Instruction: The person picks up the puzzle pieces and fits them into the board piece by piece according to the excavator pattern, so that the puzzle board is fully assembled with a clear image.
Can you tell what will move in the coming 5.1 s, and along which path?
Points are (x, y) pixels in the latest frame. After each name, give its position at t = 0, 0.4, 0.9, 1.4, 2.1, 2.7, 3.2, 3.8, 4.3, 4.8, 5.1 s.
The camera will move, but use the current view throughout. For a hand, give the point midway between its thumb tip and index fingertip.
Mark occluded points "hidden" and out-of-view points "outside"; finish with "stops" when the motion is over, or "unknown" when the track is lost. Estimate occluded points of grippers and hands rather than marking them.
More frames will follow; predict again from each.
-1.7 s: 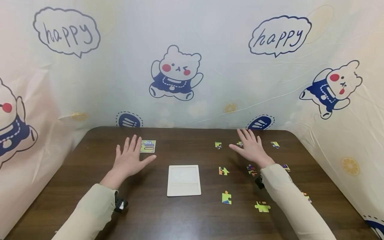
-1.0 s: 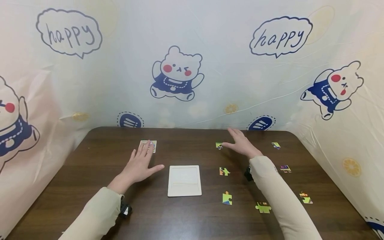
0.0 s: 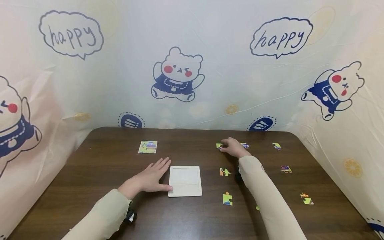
green corner puzzle piece with black and purple detail: (220, 146) (220, 146) (220, 147) (212, 147) (180, 170) (177, 173) stops
right hand: (216, 146) (215, 147) (216, 147) (208, 147) (177, 170) (173, 173) (172, 174) (173, 172) (201, 148) (229, 140) (239, 143)

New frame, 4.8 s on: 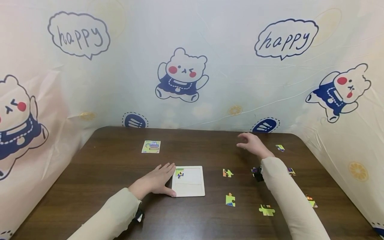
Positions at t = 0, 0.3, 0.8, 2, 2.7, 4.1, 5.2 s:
puzzle piece with blue excavator cab: (246, 146) (246, 146) (246, 147) (230, 143) (198, 159) (189, 173) (189, 172)
right hand: (232, 141) (242, 144) (243, 147) (228, 144) (196, 161) (183, 175) (220, 145)

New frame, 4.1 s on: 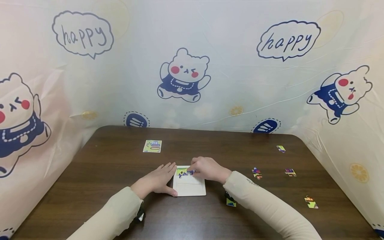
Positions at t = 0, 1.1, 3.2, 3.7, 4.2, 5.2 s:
green corner puzzle piece with blue window edge: (281, 149) (281, 149) (278, 155) (278, 157) (278, 158) (235, 149)
right hand: (184, 175) (221, 145) (274, 156) (274, 159) (274, 161) (230, 152)

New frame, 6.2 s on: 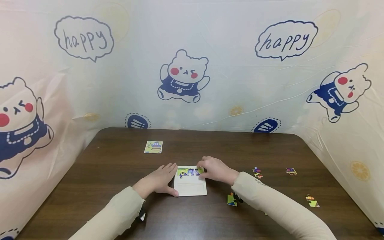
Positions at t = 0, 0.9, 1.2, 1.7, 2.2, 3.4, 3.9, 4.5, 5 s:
green and orange edge puzzle piece: (229, 174) (229, 174) (229, 174) (229, 174) (228, 172) (225, 170) (202, 173) (184, 180) (182, 180)
right hand: (192, 174) (190, 176) (191, 175) (207, 167) (223, 172) (222, 172) (199, 174) (181, 181) (180, 181)

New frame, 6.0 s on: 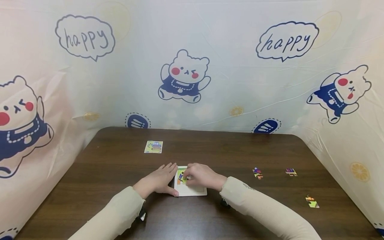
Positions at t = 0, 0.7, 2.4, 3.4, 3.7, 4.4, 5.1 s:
purple, red and orange puzzle piece: (257, 173) (257, 173) (258, 173) (244, 170) (234, 169) (207, 174) (192, 180)
right hand: (180, 182) (208, 167) (255, 175) (242, 171) (232, 171) (204, 175) (189, 181)

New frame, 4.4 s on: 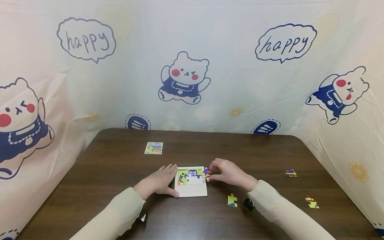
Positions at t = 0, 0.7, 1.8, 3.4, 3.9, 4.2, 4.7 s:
purple, red and orange puzzle piece: (208, 175) (192, 181) stops
right hand: (205, 176) (189, 182) (185, 182) (259, 161) (281, 168) (287, 173) (290, 175)

